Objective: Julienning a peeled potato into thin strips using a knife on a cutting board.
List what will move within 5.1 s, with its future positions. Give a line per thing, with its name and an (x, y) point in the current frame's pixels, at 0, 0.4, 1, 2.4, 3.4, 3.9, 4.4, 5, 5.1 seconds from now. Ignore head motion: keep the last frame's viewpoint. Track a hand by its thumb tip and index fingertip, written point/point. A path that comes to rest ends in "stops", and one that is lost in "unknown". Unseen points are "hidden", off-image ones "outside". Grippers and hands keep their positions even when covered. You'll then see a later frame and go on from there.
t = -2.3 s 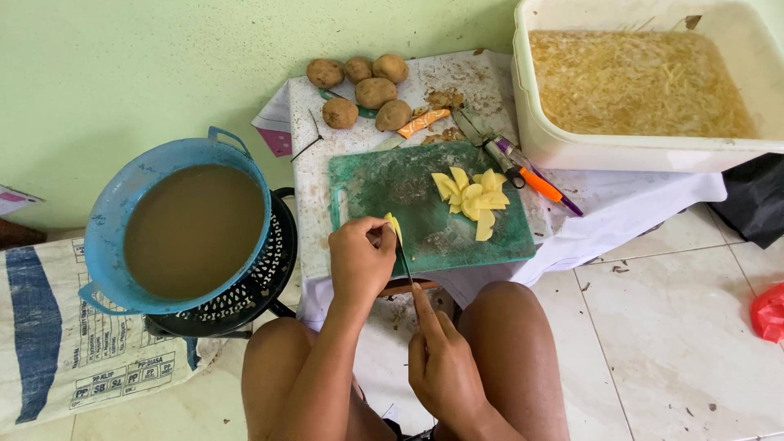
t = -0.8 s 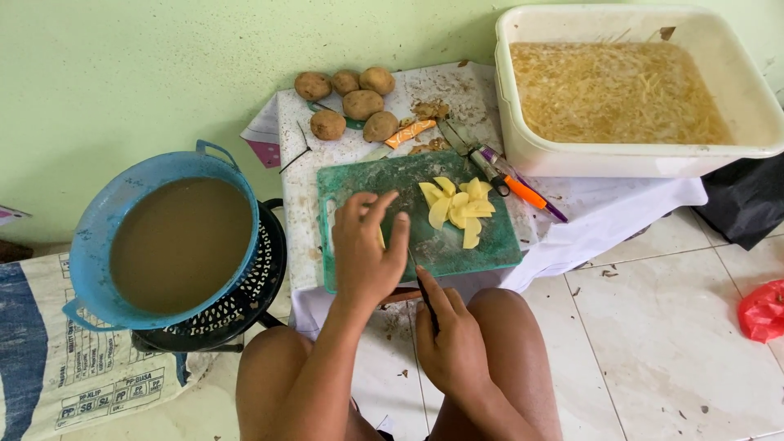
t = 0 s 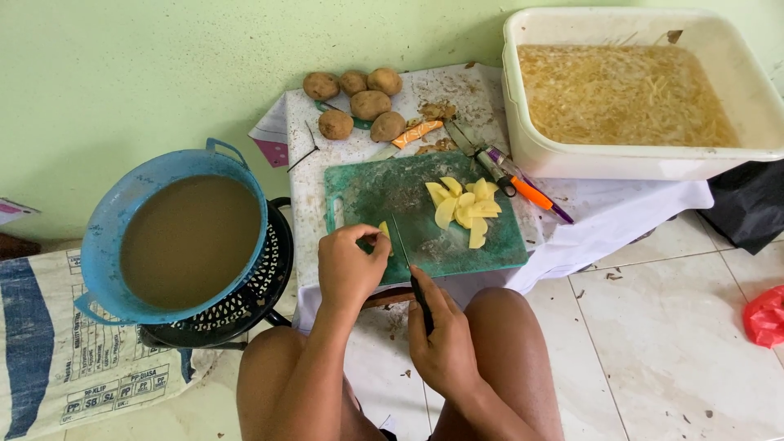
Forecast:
black-handled kitchen knife: (410, 272) (404, 282) (400, 282) (400, 271) (400, 271) (398, 265) (415, 277) (460, 260) (465, 258)
right hand: (415, 311)/(413, 270) (407, 318)/(406, 276) (404, 321)/(403, 276) (406, 322)/(405, 273) (407, 325)/(407, 276) (403, 314)/(405, 267) (427, 335)/(425, 285) (461, 293)/(470, 255) (466, 291)/(475, 253)

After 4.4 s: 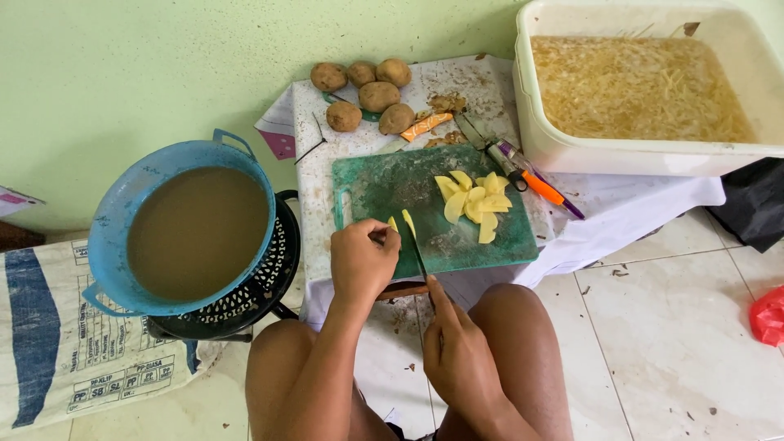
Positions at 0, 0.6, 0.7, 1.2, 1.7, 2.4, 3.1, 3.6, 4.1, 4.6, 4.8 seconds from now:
black-handled kitchen knife: (424, 272) (470, 255) (475, 253) (413, 269) (411, 270) (408, 266) (406, 259) (406, 257) (405, 255) (422, 276) (451, 258)
thin potato slice: hidden hidden hidden hidden hidden hidden hidden hidden hidden (406, 229) (435, 211)
right hand: (437, 330)/(434, 280) (471, 288)/(480, 250) (476, 286)/(485, 248) (420, 320)/(423, 270) (415, 325)/(417, 271) (412, 322)/(416, 268) (411, 319)/(415, 265) (412, 316)/(414, 260) (411, 310)/(412, 258) (434, 335)/(431, 279) (459, 318)/(460, 262)

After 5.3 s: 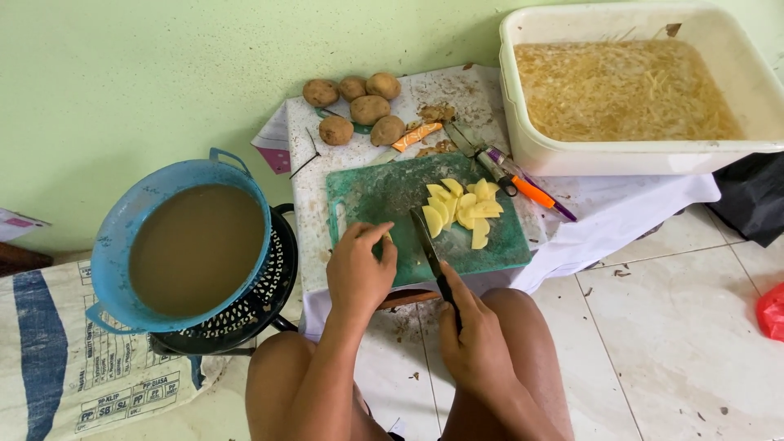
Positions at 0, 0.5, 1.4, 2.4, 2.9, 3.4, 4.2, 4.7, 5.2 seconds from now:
black-handled kitchen knife: (435, 263) (427, 273) (405, 273) (400, 272) (399, 270) (399, 269) (432, 255) (442, 256) (446, 259)
left hand: (386, 244)/(390, 229) (376, 254)/(374, 248) (379, 249)/(380, 243) (379, 250)/(382, 247) (378, 249)/(383, 245) (382, 247)/(383, 247) (376, 241)/(370, 225) (445, 243)/(431, 230) (447, 244)/(426, 230)
right hand: (449, 313)/(445, 267) (438, 317)/(435, 270) (413, 323)/(411, 273) (406, 325)/(405, 275) (408, 322)/(407, 272) (409, 321)/(406, 271) (449, 304)/(436, 264) (456, 294)/(447, 263) (456, 299)/(444, 263)

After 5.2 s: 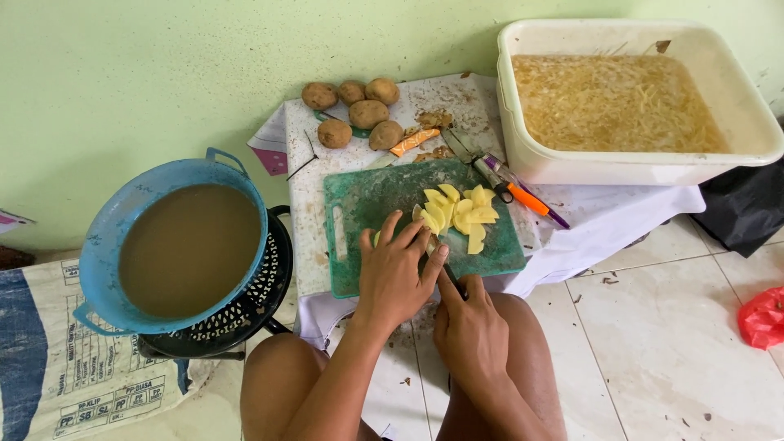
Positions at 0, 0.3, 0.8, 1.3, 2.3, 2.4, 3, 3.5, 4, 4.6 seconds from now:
black-handled kitchen knife: (442, 263) (434, 279) (578, 246) (512, 224) (456, 241) (440, 258) (408, 277) stops
peeled potato piece: (377, 238) (377, 237) (379, 236) (385, 244) (381, 243) (382, 244) (391, 245) stops
pile of potato slices: (459, 212) (459, 212) (459, 212) (461, 212) (446, 184) stops
left hand: (444, 249)/(423, 235) (432, 241)/(425, 227) (381, 242)/(372, 221) (376, 236)/(371, 220) (372, 263)/(381, 233) (374, 264)/(382, 234) (385, 261)/(386, 244) (390, 257)/(385, 255) stops
right hand: (452, 303)/(441, 267) (446, 321)/(450, 287) (609, 255)/(597, 239) (534, 223)/(523, 212) (471, 275)/(475, 257) (453, 291)/(458, 273) (415, 312)/(420, 290) (412, 318)/(415, 274) stops

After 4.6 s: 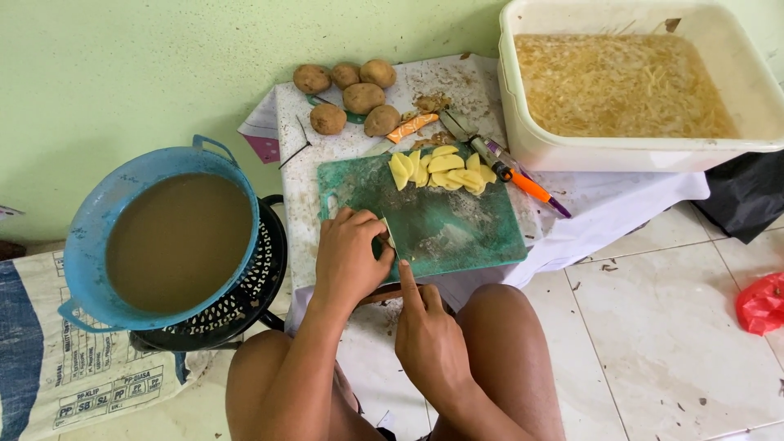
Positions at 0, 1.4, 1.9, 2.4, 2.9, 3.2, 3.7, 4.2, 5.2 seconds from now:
black-handled kitchen knife: (401, 262) (415, 264) (401, 266) (398, 262) (406, 272) (421, 268) (401, 269) stops
right hand: (409, 310)/(409, 265) (423, 314)/(425, 270) (410, 315)/(410, 270) (406, 310)/(407, 264) (419, 324)/(416, 277) (429, 316)/(431, 273) (411, 318)/(410, 273) (407, 314)/(408, 269) (413, 318)/(411, 273)

